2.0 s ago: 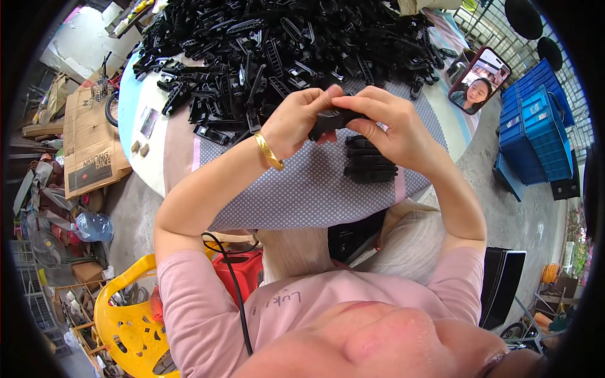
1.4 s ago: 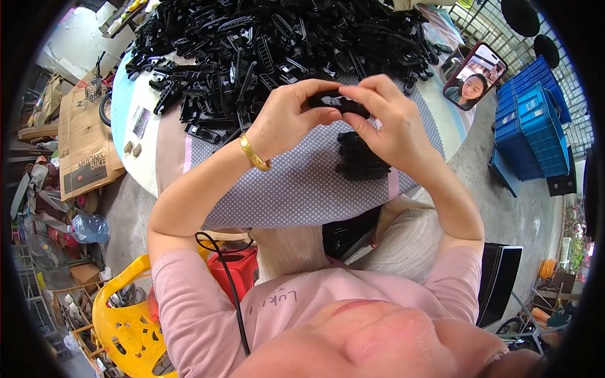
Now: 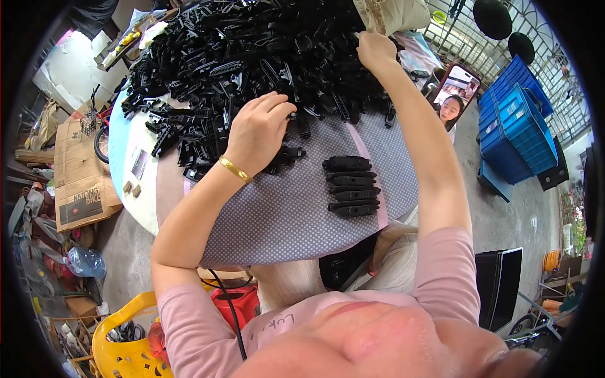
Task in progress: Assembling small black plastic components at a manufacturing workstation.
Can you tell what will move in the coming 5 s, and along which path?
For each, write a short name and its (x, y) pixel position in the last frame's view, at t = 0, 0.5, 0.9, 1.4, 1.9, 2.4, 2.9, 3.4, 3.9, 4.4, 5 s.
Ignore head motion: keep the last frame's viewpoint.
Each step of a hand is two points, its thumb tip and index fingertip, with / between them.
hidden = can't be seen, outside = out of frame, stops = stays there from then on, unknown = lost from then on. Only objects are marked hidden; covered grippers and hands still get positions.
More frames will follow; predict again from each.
black plastic hair clip: (347, 163) (347, 163) (347, 163) (347, 163) (347, 163) (347, 163) (347, 163) (353, 180) hidden hidden hidden
row of black hair clips: (354, 194) (354, 194) (354, 194) (354, 194) (354, 194) (354, 194) (354, 194) (363, 210) (396, 227) hidden hidden
black clip base: hidden (293, 128) (311, 135) (303, 131) (318, 136) (328, 138) (332, 148) (348, 173) hidden hidden hidden
black clip cover: hidden (371, 63) (350, 116) (328, 131) (326, 130) (329, 132) (332, 144) (348, 170) hidden hidden hidden
left hand: (281, 114)/(289, 106) (282, 108)/(290, 108) (311, 139)/(311, 118) (312, 144)/(310, 120) (312, 138)/(311, 110) (311, 144)/(317, 124) (288, 152)/(291, 126) (288, 166)/(291, 141) (292, 157)/(298, 141) (312, 171)/(319, 157) (321, 184)/(332, 170)
right hand: (364, 46)/(367, 45) (357, 73)/(364, 68) (346, 124)/(357, 122) (322, 141)/(319, 118) (325, 145)/(318, 115) (333, 152)/(332, 124) (343, 155)/(333, 132) (360, 234)/(348, 188) (403, 241)/(412, 230) (360, 50)/(360, 45) (356, 82)/(359, 67)

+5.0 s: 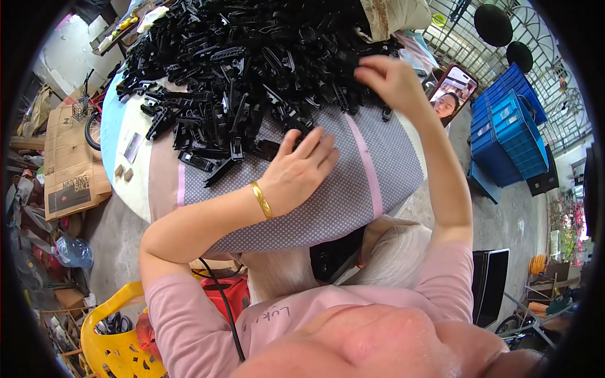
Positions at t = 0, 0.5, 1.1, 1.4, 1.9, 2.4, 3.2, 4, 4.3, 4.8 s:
black clip base: hidden (315, 142) (300, 110) (309, 119) (308, 141) (322, 142) (334, 155) hidden hidden hidden
black clip cover: (357, 64) (348, 150) (366, 145) (354, 129) (343, 134) (334, 140) (335, 149) hidden hidden hidden
left hand: (320, 173)/(331, 160) (310, 165)/(318, 152) (290, 102)/(292, 92) (302, 114)/(310, 106) (309, 114)/(316, 126) (314, 116)/(326, 133) (325, 162)/(335, 139) (271, 108)/(288, 95) (269, 110)/(281, 102) (327, 150)/(331, 140)
right hand: (360, 76)/(363, 63) (351, 159)/(350, 140) (367, 151)/(362, 133) (357, 142)/(352, 120) (345, 146)/(340, 123) (336, 153)/(328, 119) (341, 168)/(339, 140) (384, 232)/(373, 216) (358, 163)/(352, 150) (366, 48)/(358, 40)

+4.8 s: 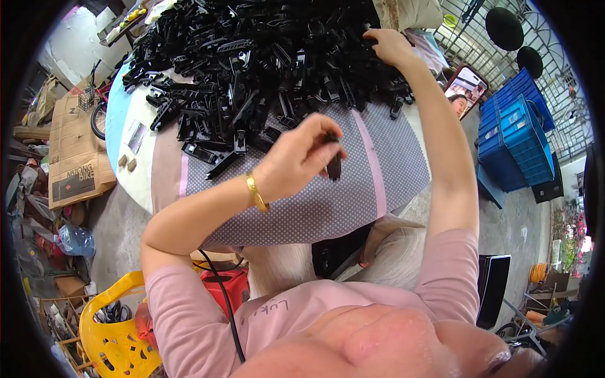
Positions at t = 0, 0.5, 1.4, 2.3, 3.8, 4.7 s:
black clip base: (333, 157) (329, 149) (329, 143) (335, 143) hidden hidden
black clip cover: hidden (366, 35) (344, 152) (343, 152) hidden hidden
black clip base: hidden hidden hidden hidden (303, 135) (341, 152)
left hand: (331, 145)/(335, 136) (331, 159)/(333, 132) (325, 129)/(329, 138) (331, 158)/(336, 132) (293, 154)/(308, 127) (322, 170)/(339, 153)
right hand: (374, 44)/(366, 35) (365, 43)/(366, 30) (345, 161)/(348, 143) (346, 165)/(348, 133) (381, 215)/(369, 202) (348, 34)/(358, 31)

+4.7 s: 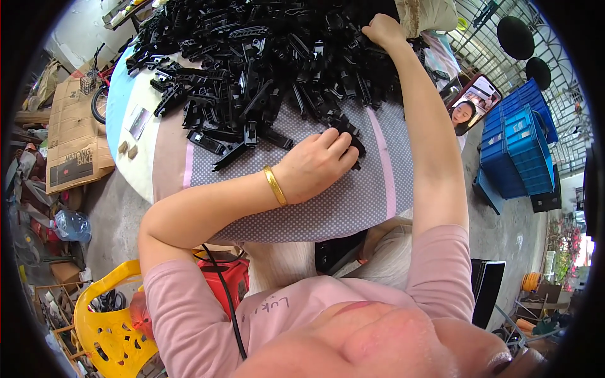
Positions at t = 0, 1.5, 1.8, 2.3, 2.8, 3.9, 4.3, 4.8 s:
black clip base: (354, 149) (337, 133) (348, 130) (350, 143) (373, 188) hidden hidden hidden
black clip cover: hidden (351, 136) (355, 142) (355, 152) (371, 194) hidden hidden hidden
black clip base: hidden hidden hidden hidden (348, 150) (341, 153) (353, 151) (338, 128)
left hand: (334, 167)/(352, 151) (348, 144)/(346, 124) (340, 148)/(348, 118) (338, 156)/(351, 131) (350, 195)/(358, 140) (330, 152)/(343, 141) (349, 160)/(355, 143) (341, 129)/(349, 115)
right hand: (366, 30)/(375, 28) (363, 149)/(357, 130) (363, 151)/(366, 112) (356, 162)/(362, 133) (385, 205)/(382, 182) (394, 229)/(388, 213) (365, 38)/(368, 33) (365, 39)/(370, 20)

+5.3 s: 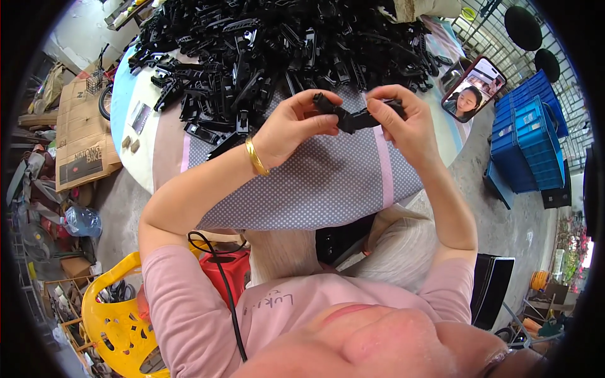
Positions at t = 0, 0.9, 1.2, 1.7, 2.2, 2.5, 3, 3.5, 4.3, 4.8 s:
black clip base: (331, 110) (334, 110) (345, 112) (351, 134) hidden hidden hidden hidden hidden hidden
black clip cover: (376, 115) (351, 116) (352, 125) (354, 139) hidden hidden hidden hidden hidden hidden
black clip base: hidden hidden hidden (338, 110) (341, 115) (343, 134) (328, 124) (328, 112) (332, 128) (347, 132)
black clip cover: hidden hidden hidden hidden hidden hidden hidden (351, 96) (347, 131) (348, 138)
left hand: (334, 120)/(339, 103) (332, 126)/(338, 94) (332, 130)/(344, 95) (337, 146)/(345, 124) (325, 123)/(341, 107) (336, 139)/(346, 128) (346, 130)/(336, 104) (338, 121)/(338, 97) (340, 142)/(341, 125) (336, 144)/(343, 122)
right hand: (366, 107)/(368, 106) (348, 124)/(356, 102) (356, 136)/(363, 99) (356, 150)/(362, 128) (398, 222)/(392, 204) (392, 59)/(392, 51) (375, 20)/(380, 18) (353, 113)/(351, 88) (354, 143)/(346, 113) (351, 147)/(354, 124)

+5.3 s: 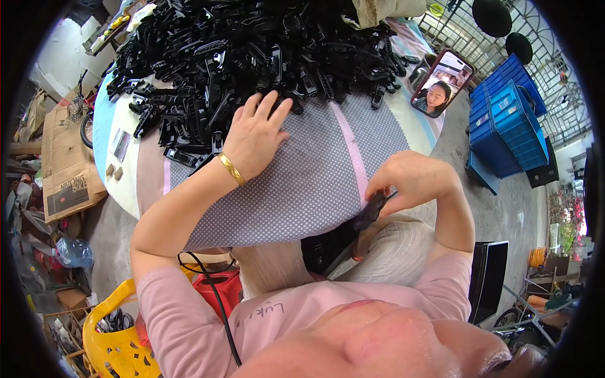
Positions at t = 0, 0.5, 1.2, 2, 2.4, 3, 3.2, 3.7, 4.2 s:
black clip base: hidden hidden (293, 131) (293, 127) (297, 139) (302, 136) (309, 138) (313, 141) (322, 163)
black clip cover: hidden hidden (355, 88) (319, 162) (315, 138) (315, 140) (319, 149) (320, 149) (325, 168)
left hand: (288, 136)/(291, 105) (282, 147)/(293, 128) (282, 130)/(291, 115) (298, 126)/(294, 128) (289, 113)/(309, 127) (305, 151)/(305, 113) (306, 155)/(309, 106) (303, 154)/(314, 132) (316, 186)/(325, 154)
right hand: (385, 213)/(373, 196) (384, 50)/(384, 49) (338, 74)/(347, 68) (331, 167)/(320, 148) (322, 148)/(314, 126) (320, 152)/(319, 125) (323, 161)/(323, 122) (324, 160)/(325, 134) (334, 178)/(330, 152)

